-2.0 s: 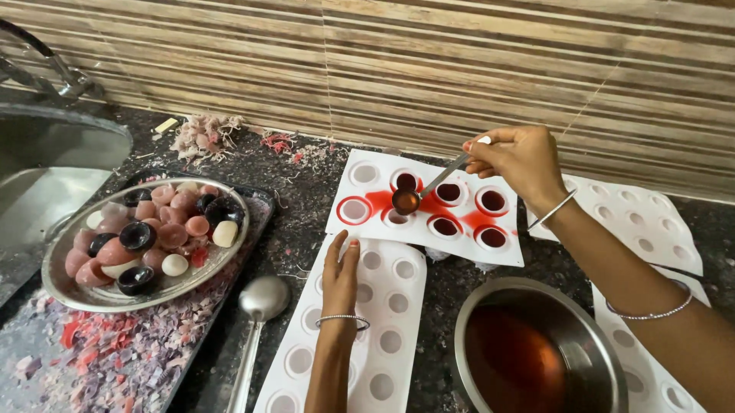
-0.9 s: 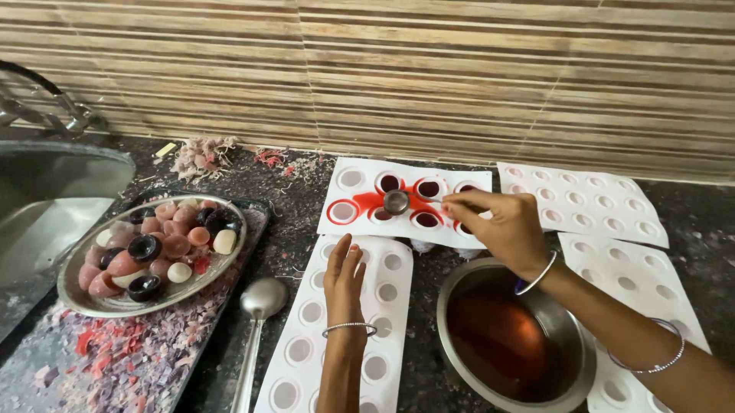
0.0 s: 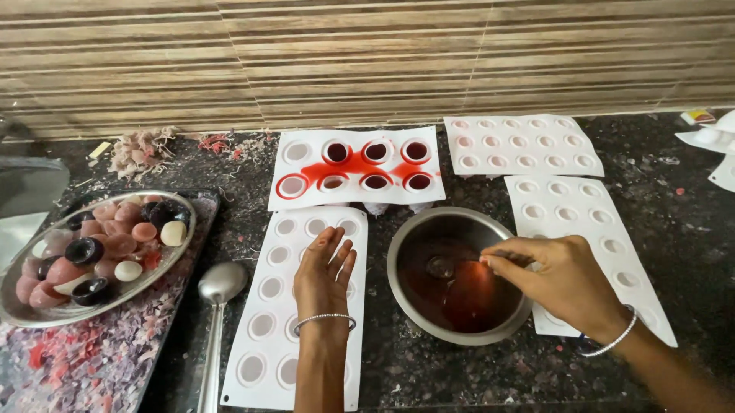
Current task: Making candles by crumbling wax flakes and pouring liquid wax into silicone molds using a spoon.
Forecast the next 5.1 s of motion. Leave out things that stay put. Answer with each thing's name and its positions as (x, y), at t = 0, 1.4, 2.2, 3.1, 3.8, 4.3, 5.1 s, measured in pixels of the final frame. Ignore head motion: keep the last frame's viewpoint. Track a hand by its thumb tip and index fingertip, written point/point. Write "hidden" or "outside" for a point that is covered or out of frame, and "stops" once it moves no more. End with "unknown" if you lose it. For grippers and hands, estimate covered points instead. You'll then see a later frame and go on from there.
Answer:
small metal measuring spoon: (462, 263) (414, 130) (339, 136) (394, 137) (467, 247) (483, 240) (406, 144)
left hand: (320, 242)/(332, 230) (305, 258)/(317, 245) (298, 260)/(312, 246) (305, 268)/(320, 252) (326, 269)/(340, 253) (321, 274)/(333, 260) (315, 270)/(328, 255)
right hand: (490, 263)/(489, 249) (457, 73)/(454, 79) (352, 115)/(354, 112) (449, 118)/(443, 116) (499, 251)/(494, 238) (544, 204)/(537, 200) (443, 84)/(444, 91)

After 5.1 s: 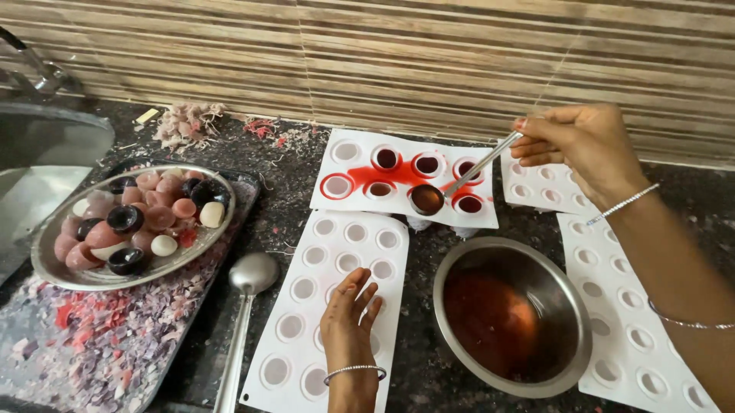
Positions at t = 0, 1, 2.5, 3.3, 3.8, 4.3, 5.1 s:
small metal measuring spoon: (466, 176) (398, 169) (523, 305) (538, 240) (470, 161) (414, 143) (408, 143)
right hand: (523, 123)/(520, 128) (419, 172)/(418, 163) (554, 308)/(551, 294) (622, 200)/(608, 200) (536, 107)/(528, 113) (450, 103)/(447, 107) (443, 110)/(438, 113)

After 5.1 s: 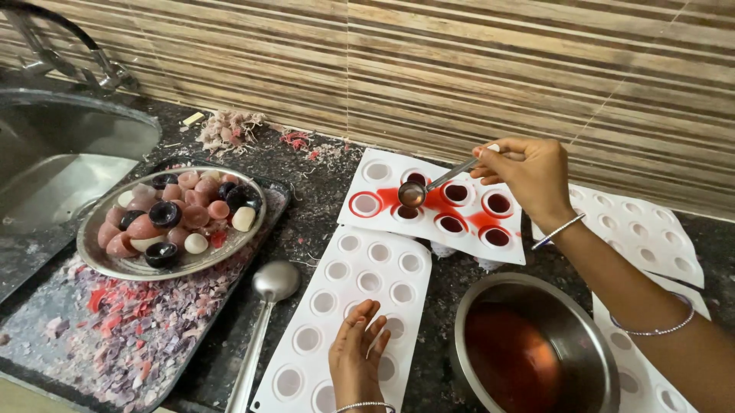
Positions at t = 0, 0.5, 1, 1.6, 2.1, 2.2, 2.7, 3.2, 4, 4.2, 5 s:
small metal measuring spoon: (442, 179) (549, 233) (576, 334) (542, 372) (581, 318) (574, 296) (454, 175) (412, 145) (391, 134) (391, 135) (379, 160)
left hand: (359, 318)/(369, 305) (365, 320)/(377, 306) (374, 331)/(388, 316) (375, 334)/(388, 318) (372, 335)/(386, 319) (372, 333)/(385, 318) (368, 324)/(378, 312) stops
right hand: (481, 150)/(476, 152) (637, 196)/(621, 197) (615, 331)/(618, 322) (611, 354)/(595, 345) (676, 288)/(659, 282) (670, 261)/(653, 259) (515, 130)/(507, 134) (448, 106)/(446, 111) (404, 105)/(406, 108) (406, 102)/(408, 104) (390, 179)/(390, 169)

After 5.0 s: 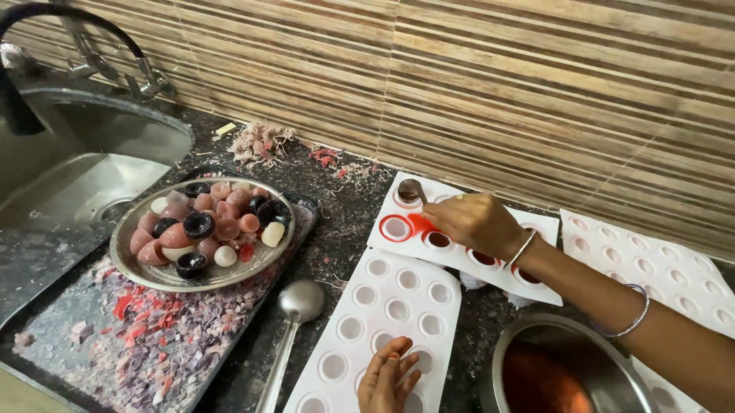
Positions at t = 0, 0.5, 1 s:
small metal measuring spoon: (421, 197) (548, 220) (626, 402)
left hand: (393, 355)/(401, 344) (393, 360)/(404, 347) (390, 387)/(401, 368)
right hand: (431, 218)/(432, 208) (629, 210)/(619, 209) (681, 409)/(681, 397)

